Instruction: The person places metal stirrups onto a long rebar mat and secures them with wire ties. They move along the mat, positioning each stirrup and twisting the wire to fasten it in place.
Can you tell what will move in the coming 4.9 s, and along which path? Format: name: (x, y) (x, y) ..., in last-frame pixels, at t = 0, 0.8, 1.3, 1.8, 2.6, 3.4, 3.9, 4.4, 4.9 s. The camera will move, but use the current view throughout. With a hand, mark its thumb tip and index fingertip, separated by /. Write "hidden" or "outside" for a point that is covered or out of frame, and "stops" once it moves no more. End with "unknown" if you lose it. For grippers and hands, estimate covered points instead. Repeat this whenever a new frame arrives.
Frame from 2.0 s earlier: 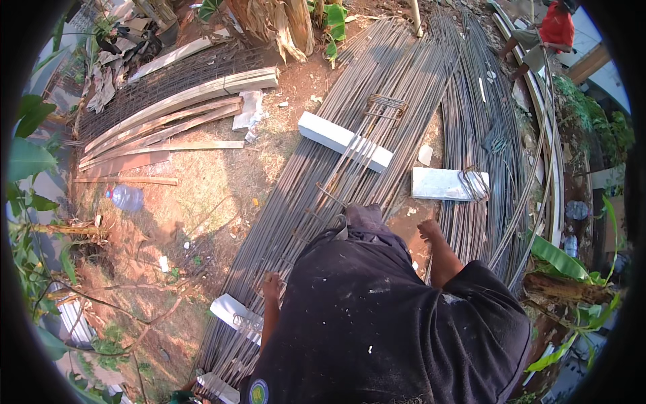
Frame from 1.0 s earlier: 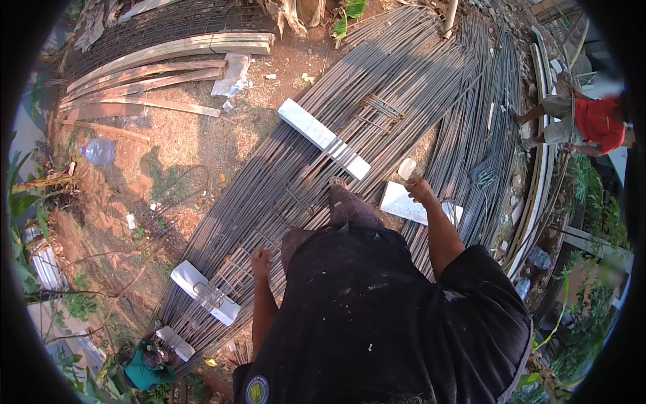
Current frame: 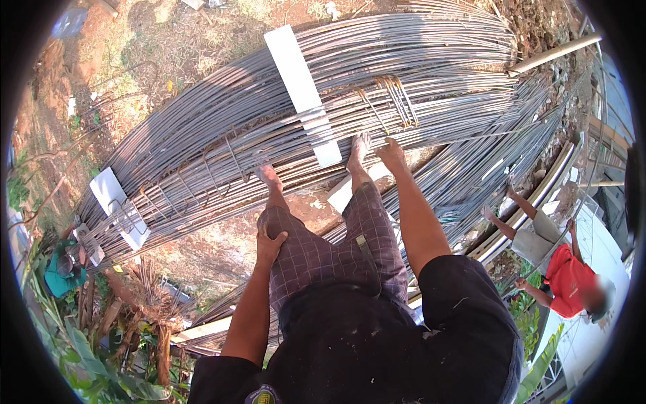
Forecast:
bunch of three rusty stirrups: (373, 109) (373, 109) (371, 96) (332, 121) (327, 118) (315, 120) (283, 133) (260, 137) (258, 145)
bundle of long rebar rods: (288, 138) (288, 138) (288, 138) (288, 138) (310, 139) (311, 129) (305, 125) (304, 131) (304, 138)
left hand: (286, 236)/(267, 221) (305, 234)/(289, 224) (304, 234)/(290, 226) (332, 169)/(322, 157) (341, 142)/(345, 141) (332, 152)/(335, 152) (292, 153)/(293, 153) (270, 156)/(269, 159) (265, 168)/(263, 174)
right hand: (374, 150)/(387, 138) (371, 109)/(395, 97) (372, 108)/(386, 102) (332, 129)/(339, 129) (369, 86)/(347, 82) (357, 94)/(347, 87) (359, 91)/(351, 84) (361, 94)/(341, 88) (357, 156)/(357, 154)

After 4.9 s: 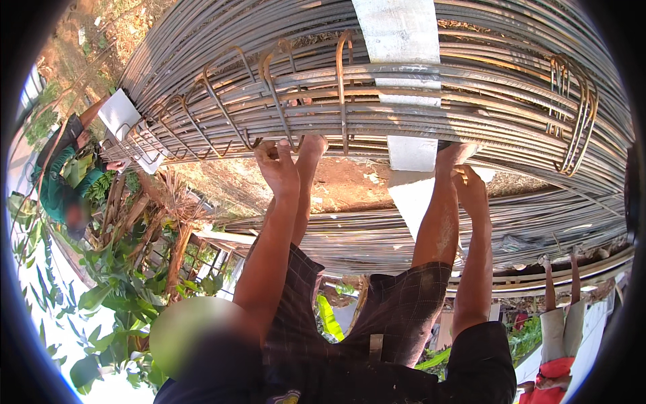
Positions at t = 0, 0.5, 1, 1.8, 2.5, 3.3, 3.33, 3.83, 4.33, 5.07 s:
bunch of three rusty stirrups: (283, 99) (292, 90) stops
larger bunch of rusty stirrups: (573, 113) (573, 113) (573, 113) (573, 113) (562, 118) (468, 82) (464, 80) (458, 89) (515, 100) (572, 133)
bundle of long rebar rods: (378, 101) (375, 93) (365, 84) (371, 84) stops
left hand: (289, 141)/(285, 148) (325, 125)/(337, 133) (339, 134)/(351, 133) (324, 171)/(326, 165) (324, 255)/(314, 236) (323, 249)/(316, 236) (323, 249)/(316, 235) (324, 249)/(317, 235) (324, 248)/(317, 235) (324, 253)/(318, 241)
right hand: (458, 170)/(458, 163) (447, 55)/(456, 44) (482, 53)/(490, 42) (467, 94)/(482, 60) (553, 120)/(573, 120) (443, 95)/(457, 95) (441, 95)/(454, 94) (462, 98)/(466, 97) (508, 102)/(512, 108) (568, 118)/(566, 121)

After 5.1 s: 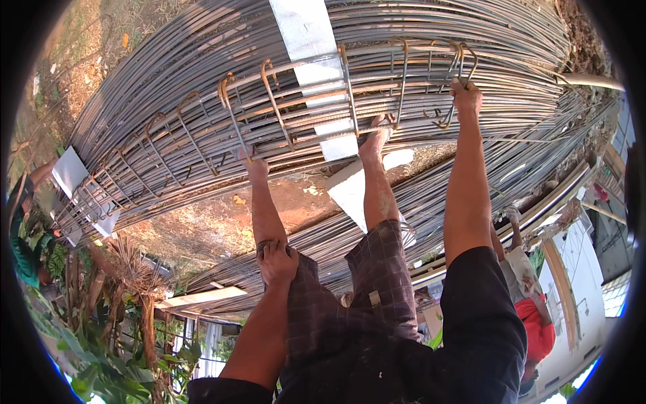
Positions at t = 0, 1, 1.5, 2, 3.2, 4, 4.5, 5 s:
larger bunch of rusty stirrups: (454, 83) (492, 77) (480, 76) stops
rectangular steel stirrup: (406, 232) (406, 232) (406, 232) (404, 228) (503, 230) hidden hidden (596, 289)
rectangular steel stirrup: (398, 232) (398, 232) (398, 232) (398, 232) (472, 199) hidden (592, 235) (621, 230)
left hand: (292, 250)/(283, 243) (291, 243)/(283, 239) (290, 243)/(280, 238) (263, 238)/(253, 230) (338, 237)/(321, 224) (561, 277)/(555, 255) (586, 215)/(580, 225) (617, 209)/(611, 216)
right hand: (453, 77)/(454, 81) (493, 81)/(505, 74) (466, 127)/(481, 126) (383, 226)/(379, 229) (489, 217)/(481, 221) unknown

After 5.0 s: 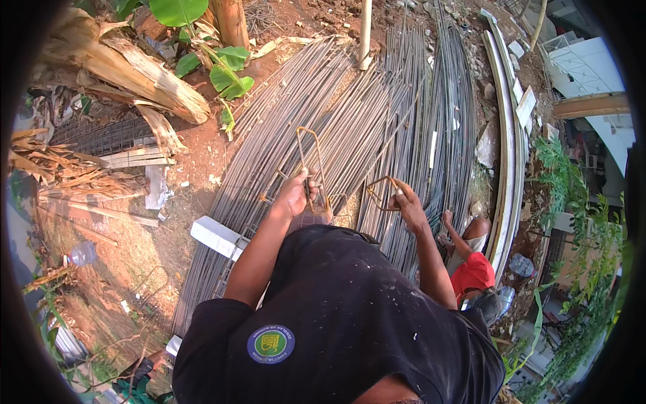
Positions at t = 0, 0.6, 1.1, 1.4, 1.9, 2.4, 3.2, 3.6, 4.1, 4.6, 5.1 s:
rectangular steel stirrup: (384, 194) (401, 133) (395, 90) (388, 88) (373, 97) (344, 99) (303, 158) (302, 163) (305, 156) stops
rectangular steel stirrup: (311, 167) (230, 241) (302, 217) (318, 169) (370, 184) (371, 189) (370, 192) (369, 192) (369, 191) (365, 173) (376, 108)
left hand: (304, 167)/(314, 171) (241, 249)/(244, 249) (301, 220)/(306, 221) (326, 180)/(329, 188) (384, 177)/(381, 180) (382, 181)/(380, 184) (382, 179)/(380, 183) (381, 179)/(379, 183) (381, 177)/(380, 181) (378, 178)/(372, 180) (379, 172)/(366, 172)
right hand: (398, 190)/(391, 184) (427, 140)/(417, 142) (407, 101)/(402, 101) (394, 100)/(394, 100) (381, 107)/(381, 105) (356, 105)/(355, 103) (317, 167)/(315, 164) (320, 173)/(315, 170) (318, 169)/(317, 166) (377, 173)/(375, 172) (377, 112)/(378, 109)

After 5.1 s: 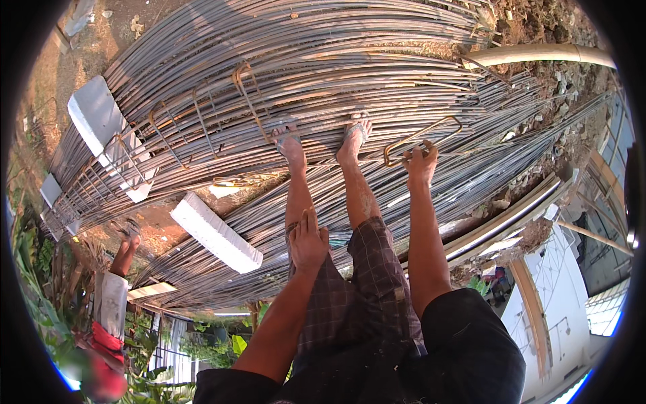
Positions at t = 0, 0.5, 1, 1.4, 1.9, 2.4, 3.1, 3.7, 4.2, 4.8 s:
rectangular steel stirrup: (422, 140) (416, 82) (405, 86) (348, 87) (314, 91) (313, 86) (312, 91) stops
rusty rectangular stirrup: (234, 183) (234, 183) (234, 183) (234, 183) (234, 183) (234, 183) (234, 183) (234, 183) (250, 206) (366, 194)
left hand: (323, 228)/(310, 208) (325, 229)/(312, 214) (323, 228)/(310, 214) (323, 228)/(310, 216) (320, 226)/(308, 214) (320, 227)/(307, 214) (315, 219)/(302, 208) (266, 185)/(256, 173) (261, 219)/(257, 219) (345, 262)/(346, 240)
right hand: (416, 147)/(422, 141) (407, 88)/(410, 83) (403, 89)/(402, 86) (349, 96)/(349, 92) (314, 102)/(316, 98) (324, 102)/(328, 90) (331, 154)/(337, 142) (342, 176)/(342, 172) (354, 170)/(353, 164) (381, 165)/(374, 164)

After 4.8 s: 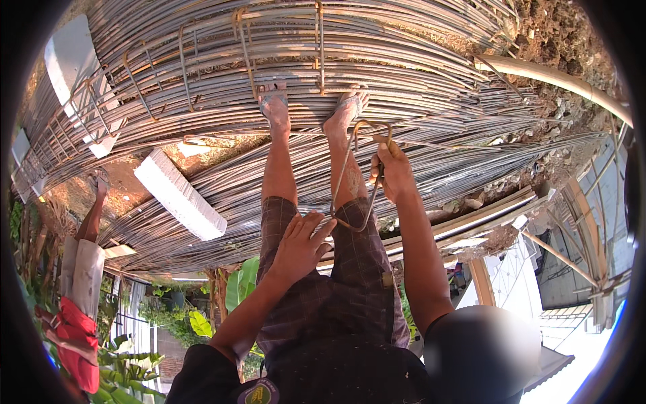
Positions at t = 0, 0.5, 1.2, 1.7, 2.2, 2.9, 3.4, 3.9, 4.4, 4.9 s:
rusty rectangular stirrup: (361, 174) (349, 145) (417, 169) hidden hidden hidden hidden hidden hidden hidden
left hand: (328, 246)/(333, 222) (305, 222)/(299, 207) (300, 210)/(287, 186) (242, 235)/(230, 214) (135, 221)/(128, 194) unknown
right hand: (381, 145)/(373, 143) (372, 139)/(367, 132) (409, 146)/(406, 140) (492, 194)/(490, 193) (526, 165)/(522, 159) (404, 88)/(394, 73) (473, 54)/(461, 46) outside (166, 103)/(173, 87) (131, 285)/(128, 272)

